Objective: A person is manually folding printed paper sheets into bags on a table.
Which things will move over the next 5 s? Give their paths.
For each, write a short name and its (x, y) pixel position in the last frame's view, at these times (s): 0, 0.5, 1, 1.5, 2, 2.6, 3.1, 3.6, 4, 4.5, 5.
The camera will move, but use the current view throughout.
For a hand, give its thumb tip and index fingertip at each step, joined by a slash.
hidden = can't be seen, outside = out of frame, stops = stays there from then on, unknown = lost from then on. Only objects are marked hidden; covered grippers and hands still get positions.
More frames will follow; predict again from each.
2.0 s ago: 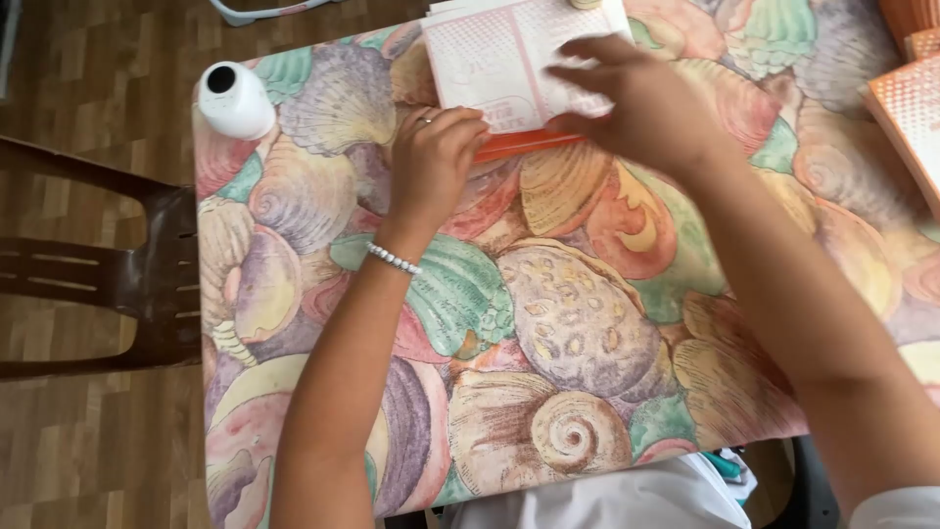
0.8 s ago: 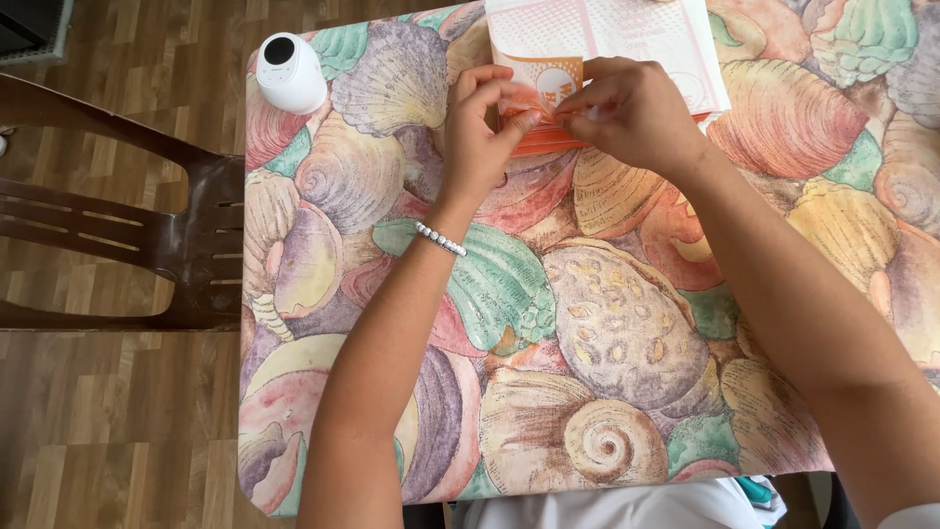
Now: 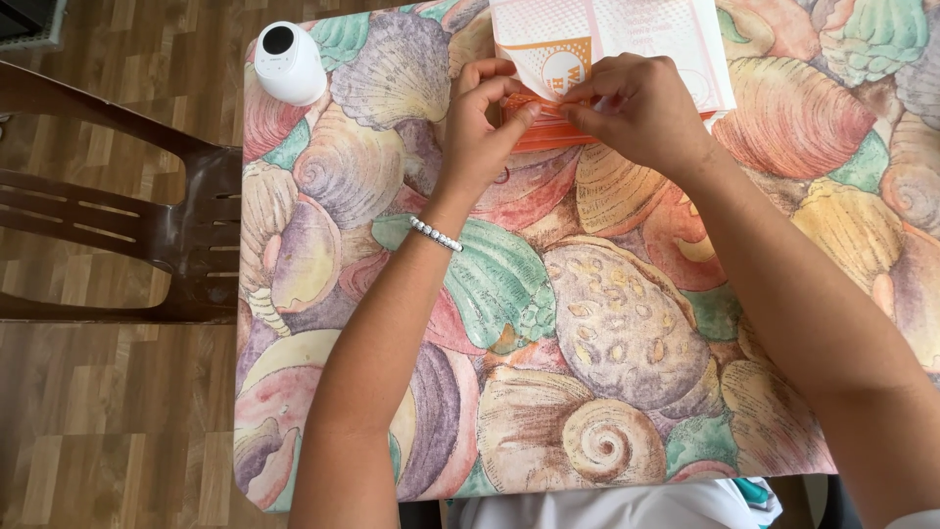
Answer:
orange and white printed paper sheets: (609, 47) (610, 51) (564, 81) (580, 74) (577, 85) (616, 149) (624, 144) (624, 148) (621, 140) (621, 138) (618, 147)
small cream bottle: outside (666, 7) (663, 16) outside outside stops
left hand: (538, 107)/(533, 91) (535, 114)/(516, 102) (486, 102)/(485, 114) (487, 61)/(481, 72) (456, 92)/(457, 104) (502, 142)/(499, 163) (502, 152)/(506, 165) (504, 160)/(502, 179) (506, 163)/(506, 178) (506, 163)/(513, 179) (511, 163)/(512, 131)
right hand: (565, 110)/(562, 104) (588, 74)/(592, 3) (627, 15)/(665, 18) outside (666, 58)/outside (691, 149)/(698, 115) (686, 149)/(717, 156) (682, 158)/(712, 133) (679, 158)/(702, 129) (686, 150)/(703, 140) (680, 140)/(751, 36)

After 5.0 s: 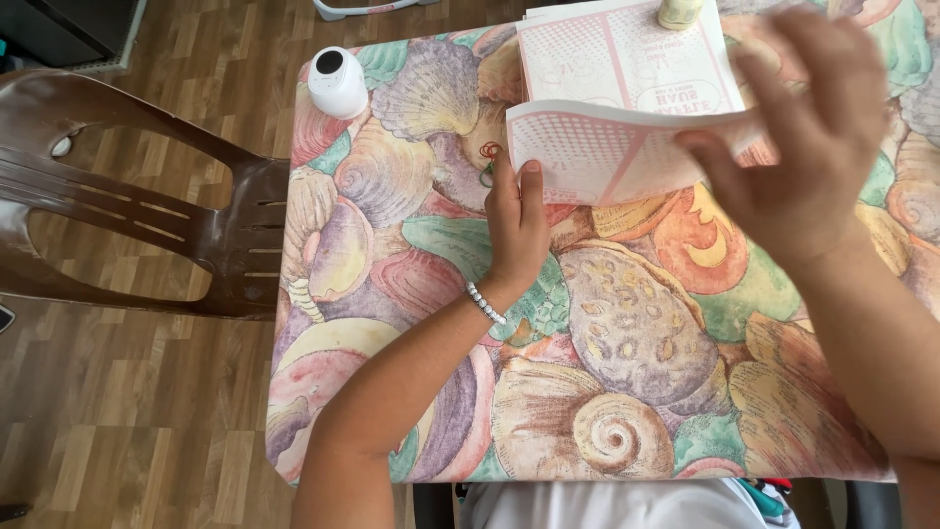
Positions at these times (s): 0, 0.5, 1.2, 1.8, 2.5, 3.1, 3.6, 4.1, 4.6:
orange and white printed paper sheets: (629, 151) (639, 199) (632, 287) stops
left hand: (532, 164)/(533, 137) (547, 198)/(548, 224) (543, 217)/(549, 212) (539, 219)/(546, 215) (540, 219)/(537, 226) (544, 228)/(550, 231) (549, 230)/(547, 234) (535, 231)/(536, 230) (563, 250)/(574, 233)
right hand: (678, 136)/(737, 48) (635, 114)/(649, 127) (603, 214)/(597, 212) (601, 214)/(596, 208) (619, 220)/(617, 221) (612, 230)/(621, 234) (615, 236)/(600, 229) (615, 234)/(588, 226) (623, 228)/(626, 233)

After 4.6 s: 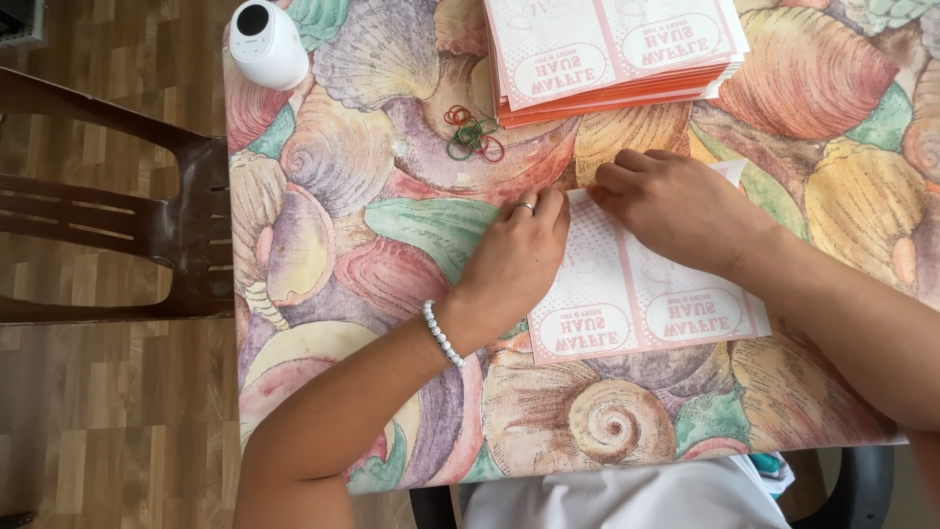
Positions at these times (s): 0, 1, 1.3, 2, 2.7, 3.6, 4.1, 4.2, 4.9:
orange and white printed paper sheets: (629, 267) (627, 267) (628, 269) (629, 268) (631, 264) (633, 272) (707, 175) (693, 165) (706, 279)
left hand: (548, 229)/(559, 208) (554, 219)/(598, 188) (584, 225)/(593, 192) (585, 218)/(622, 180) (592, 217)/(621, 183) (668, 228)/(661, 205) (613, 173)/(610, 157) (610, 171)/(605, 162) (595, 256)/(591, 225)
right hand: (614, 199)/(617, 204) (665, 193)/(662, 188) (702, 193)/(687, 188) (724, 188)/(686, 171) (722, 160)/(689, 163) (810, 106)/(787, 98) unknown

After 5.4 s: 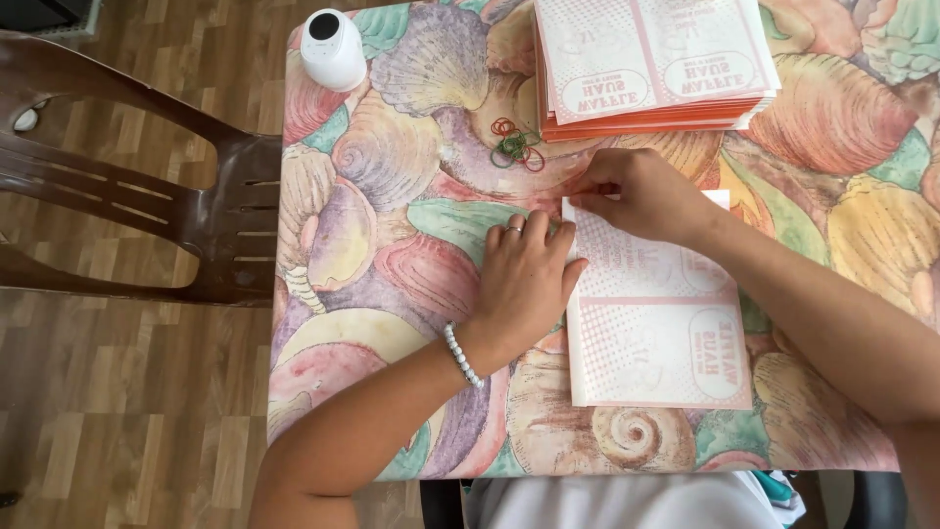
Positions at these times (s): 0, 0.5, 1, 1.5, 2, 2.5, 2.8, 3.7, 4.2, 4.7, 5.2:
left hand: (584, 263)/(568, 228) (586, 262)/(562, 214) (586, 264)/(565, 202) (587, 261)/(559, 216) (587, 261)/(558, 216) (584, 263)/(561, 215) (586, 261)/(559, 219) (585, 261)/(562, 211) (583, 264)/(557, 208) (588, 261)/(601, 193) (593, 264)/(607, 200)
right hand: (578, 201)/(575, 194) (577, 201)/(573, 190) (587, 210)/(590, 213) (601, 223)/(606, 228) (600, 225)/(606, 233) (599, 229)/(604, 234) (596, 222)/(601, 227) (603, 225)/(598, 228) (597, 215)/(596, 223) (631, 217)/(616, 219) (712, 227)/(674, 219)

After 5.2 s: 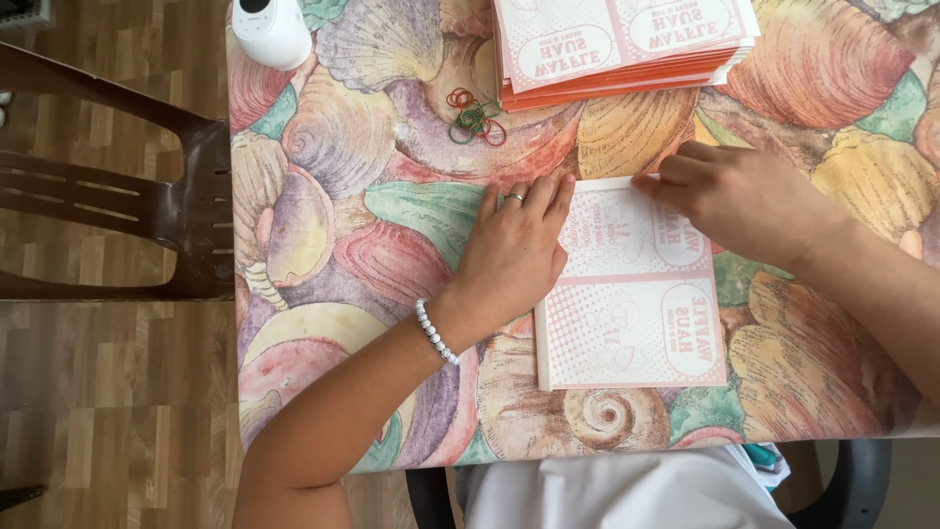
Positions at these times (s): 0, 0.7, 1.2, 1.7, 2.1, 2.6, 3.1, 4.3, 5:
orange and white printed paper sheets: (624, 278) (625, 278) (626, 278) (624, 279) (623, 279) (620, 227) (681, 160) (618, 216) (666, 176)
left hand: (560, 243)/(570, 174) (560, 232)/(584, 182) (562, 222)/(594, 179) (551, 223)/(591, 181) (561, 214)/(579, 176) (581, 162)/(568, 153) (579, 177)/(593, 155) (579, 158)/(579, 102) (577, 195)/(571, 158)
right hand: (686, 195)/(646, 188) (673, 198)/(618, 181) (680, 197)/(636, 182) (754, 176)/(737, 187) (676, 198)/(654, 186) (714, 206)/(750, 60) (738, 155)/(740, 119) (623, 242)/(619, 70) (661, 198)/(678, 108)

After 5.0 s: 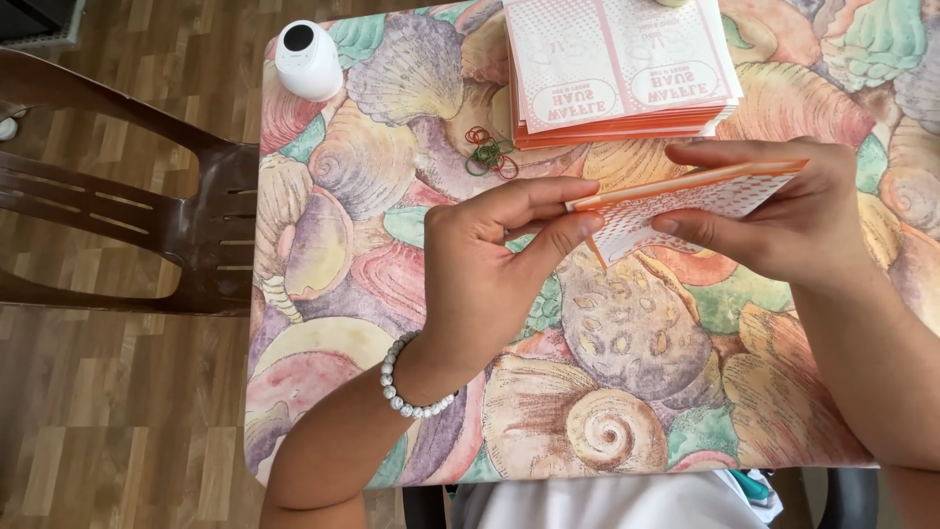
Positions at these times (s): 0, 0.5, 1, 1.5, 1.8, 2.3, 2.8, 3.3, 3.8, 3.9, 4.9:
orange and white printed paper sheets: (668, 209) (659, 215) (605, 241) (599, 241) (604, 245) (599, 242) (600, 238) (614, 245) (622, 223) (623, 225) (653, 245)
left hand: (595, 219)/(591, 188) (584, 210)/(587, 190) (577, 200)/(594, 193) (576, 196)/(589, 175) (581, 200)/(580, 178) (573, 194)/(574, 178) (564, 189)/(562, 177) (570, 189)/(569, 177) (568, 194)/(562, 184) (569, 197)/(566, 187) (577, 200)/(577, 196)
right hand: (661, 229)/(677, 153) (665, 245)/(697, 116) (650, 273)/(652, 230) (661, 272)/(665, 247) (666, 264)/(666, 243) (670, 267)/(668, 239) (675, 261)/(672, 227) (697, 218)/(711, 164) (713, 198)/(731, 137) (719, 203)/(733, 144) (628, 184)/(653, 144)

